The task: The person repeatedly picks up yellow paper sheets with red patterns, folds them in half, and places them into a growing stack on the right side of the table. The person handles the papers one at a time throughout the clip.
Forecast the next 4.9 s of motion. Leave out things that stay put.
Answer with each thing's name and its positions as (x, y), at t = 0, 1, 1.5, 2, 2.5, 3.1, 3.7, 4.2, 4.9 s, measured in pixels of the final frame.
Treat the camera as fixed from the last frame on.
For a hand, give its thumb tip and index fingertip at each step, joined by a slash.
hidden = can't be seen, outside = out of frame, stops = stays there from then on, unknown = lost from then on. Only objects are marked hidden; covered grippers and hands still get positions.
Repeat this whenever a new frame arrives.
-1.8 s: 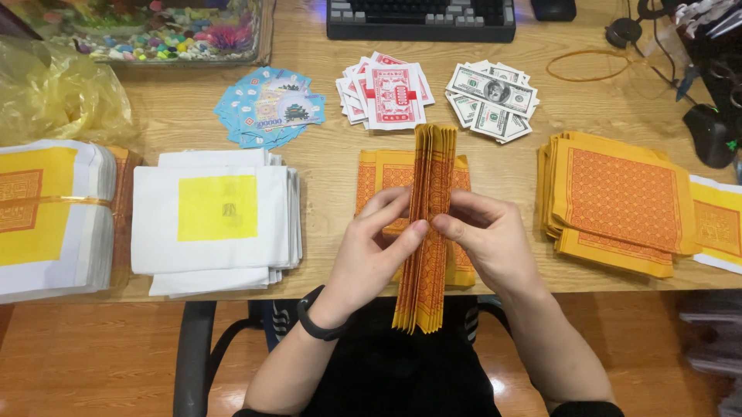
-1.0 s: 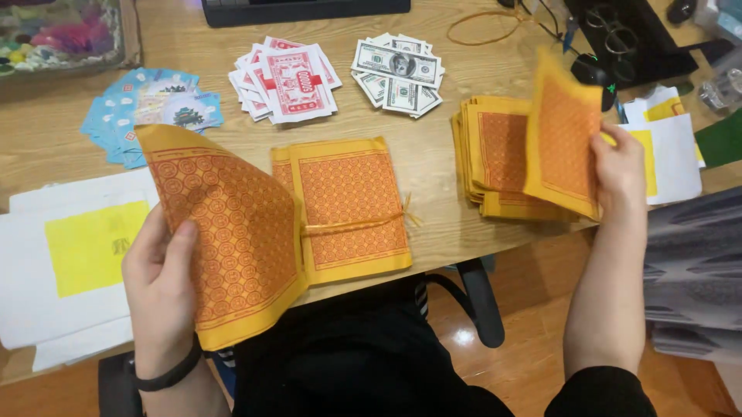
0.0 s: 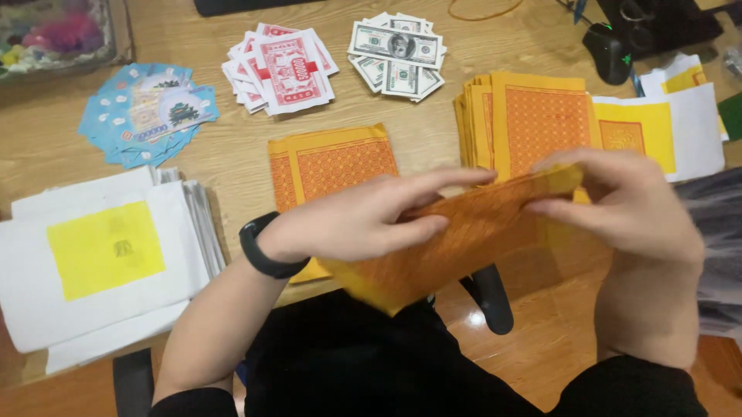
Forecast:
yellow paper sheets with red pattern: (458, 237) (547, 123) (529, 136) stops
yellow paper sheets with red pattern: (342, 168) (342, 168) (342, 168) (342, 168) (342, 168) (339, 209) (344, 225) (309, 302) (305, 240)
yellow paper sheets with red pattern: hidden hidden hidden hidden hidden hidden hidden (298, 302) (274, 243)
golden ribbon loop: (346, 215) (346, 215) (346, 215) (346, 215) (346, 215) (327, 212) (323, 201) (339, 191) (276, 220)
left hand: (442, 222)/(481, 184) (498, 168)/(517, 148) (352, 246)/(357, 217) (306, 281)/(282, 245) (303, 286)/(279, 242) (292, 250)/(311, 246) (315, 258)/(290, 212) (280, 311)/(273, 247) (267, 285)/(237, 217)
right hand: (537, 212)/(528, 181) (632, 180)/(616, 146) (412, 217)/(398, 193) (371, 235)/(368, 201) (375, 227)/(369, 204) (381, 204)/(375, 201) (374, 197)/(373, 189) (379, 176)/(387, 150) (332, 217)/(324, 222)

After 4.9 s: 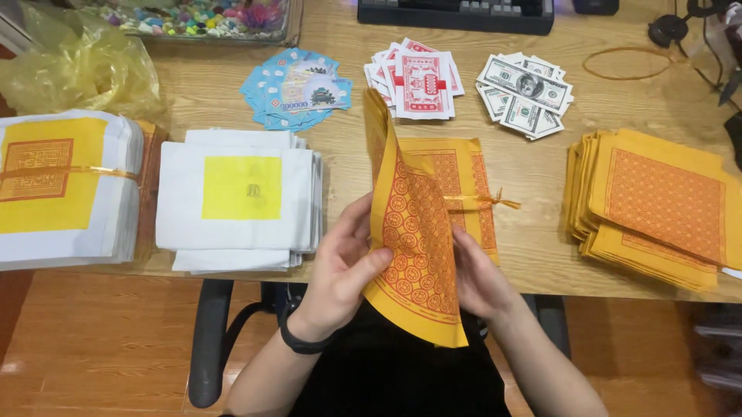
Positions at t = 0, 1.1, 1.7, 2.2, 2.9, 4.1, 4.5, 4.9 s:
yellow paper sheets with red pattern: (415, 226) (462, 198) (465, 199) (463, 200) (491, 208) (655, 260) stops
yellow paper sheets with red pattern: (388, 220) (440, 202) (439, 202) (437, 202) (454, 204) (513, 222) (668, 229) (719, 169)
left hand: (387, 250)/(377, 186) (440, 238)/(431, 184) (434, 234)/(431, 183) (434, 237)/(432, 183) (429, 222)/(439, 189) (493, 207)/(518, 176) (683, 188)/outside (646, 199)/(681, 191)
right hand: (444, 214)/(422, 219) (448, 207)/(455, 183) (450, 210)/(457, 184) (452, 211)/(459, 186) (511, 209)/(519, 195) outside outside outside

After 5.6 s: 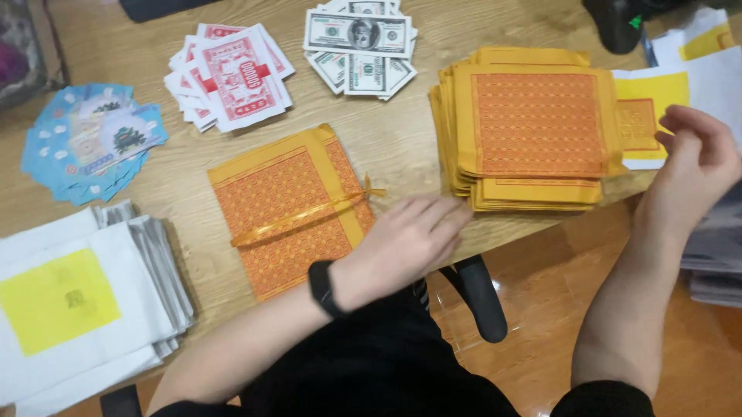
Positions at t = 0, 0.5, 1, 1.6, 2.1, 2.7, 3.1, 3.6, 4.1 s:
yellow paper sheets with red pattern: (290, 214) (290, 214) (280, 213) (294, 194) (274, 220) (295, 231) (292, 237) (286, 240) (286, 241)
yellow paper sheets with red pattern: hidden hidden hidden hidden (220, 253) (236, 271) (232, 276) (224, 280) (224, 280)
golden ribbon loop: (304, 218) (304, 218) (269, 239) (203, 283) (109, 344) stops
left hand: (456, 237)/(468, 209) (323, 288)/(320, 271) (298, 288)/(302, 278) (232, 276)/(205, 231) (290, 279)/(205, 220) (249, 320)/(195, 246) (250, 323)/(196, 247) (218, 323)/(188, 250) (251, 324)/(191, 251)
right hand: (669, 138)/(660, 114) (371, 245)/(355, 214) (372, 249)/(342, 214) (293, 190)/(300, 163) (250, 275)/(248, 217) (267, 272)/(267, 234) (264, 279)/(271, 234) (261, 290)/(271, 233) (254, 292)/(269, 232)

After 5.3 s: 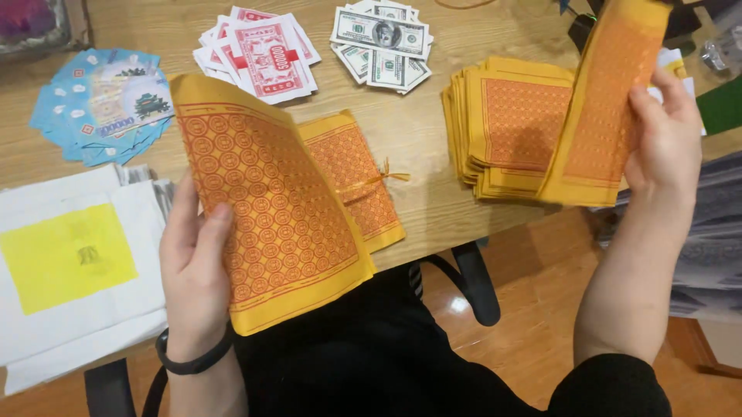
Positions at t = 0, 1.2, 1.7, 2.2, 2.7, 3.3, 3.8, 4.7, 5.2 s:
yellow paper sheets with red pattern: (603, 104) (535, 179) stops
yellow paper sheets with red pattern: (272, 208) (561, 137) (552, 118) (538, 120) stops
yellow paper sheets with red pattern: (348, 180) (348, 180) (348, 180) (348, 180) (348, 180) (300, 202) (284, 213) (277, 196) (303, 137)
golden ribbon loop: (365, 183) (365, 183) (365, 183) (365, 183) (365, 183) (276, 197) (265, 201) outside (487, 2)
left hand: (227, 207)/(217, 158) (533, 112)/(577, 85) (506, 153)/(519, 147) (469, 194)/(469, 185) (356, 261)/(354, 237) (351, 232)/(337, 204) (367, 233)/(330, 187) (203, 237)/(194, 197) (289, 202)/(286, 161)
right hand: (629, 88)/(635, 69) (627, 118)/(661, 114) (607, 158)/(608, 143) (656, 146)/(663, 128) (386, 210)/(381, 168) (351, 180)/(349, 153) (345, 199)/(346, 193) outside (390, 128)/(373, 115)

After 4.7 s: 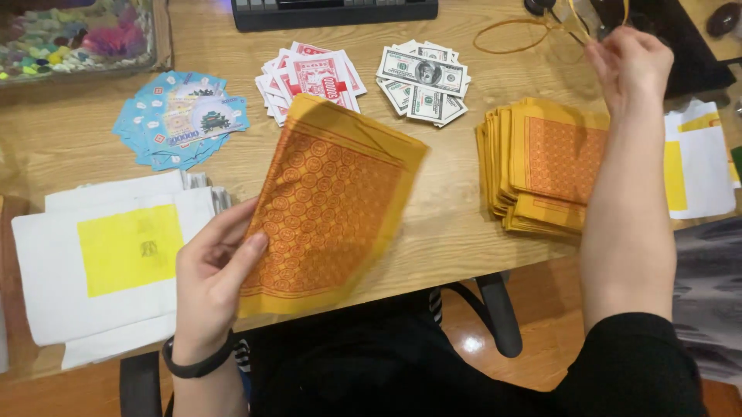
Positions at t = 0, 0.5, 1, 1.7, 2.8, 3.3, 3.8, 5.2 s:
yellow paper sheets with red pattern: (330, 208) (366, 158) (371, 199) (377, 211) (375, 211) (384, 200) (598, 152) (580, 210)
yellow paper sheets with red pattern: hidden (358, 158) (352, 204) (354, 219) (353, 219) (359, 202) (372, 229) (640, 122)
golden ribbon loop: (597, 17) (547, 59) stops
left hand: (264, 239)/(259, 203) (343, 215)/(346, 178) (369, 226)/(352, 178) (355, 235)/(342, 187) (367, 246)/(342, 192) (364, 231)/(356, 189) (342, 228)/(338, 198) (592, 151)/(608, 144)
right hand: (607, 37)/(611, 32) (438, 156)/(421, 144) (377, 205)/(373, 174) (373, 218)/(372, 189) (377, 223)/(369, 194) (387, 209)/(381, 187) (660, 143)/(676, 119) (718, 154)/(738, 149)

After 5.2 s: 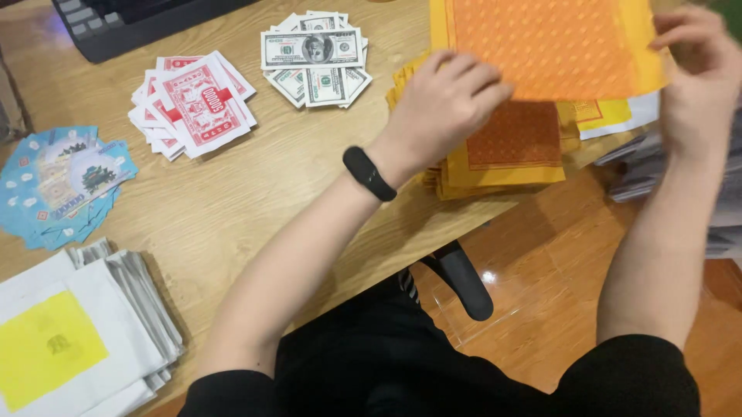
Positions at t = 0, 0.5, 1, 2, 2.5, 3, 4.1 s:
yellow paper sheets with red pattern: (545, 41) (503, 96) (488, 102) stops
left hand: (493, 93)/(505, 83) (452, 111)/(435, 82) (366, 135)/(356, 113) outside unknown
right hand: (640, 52)/(658, 42) (598, 99)/(594, 82) (573, 83)/(562, 58) (295, 225)/(279, 210) (299, 218)/(286, 211) (301, 220)/(289, 216) (508, 151)/(510, 145)

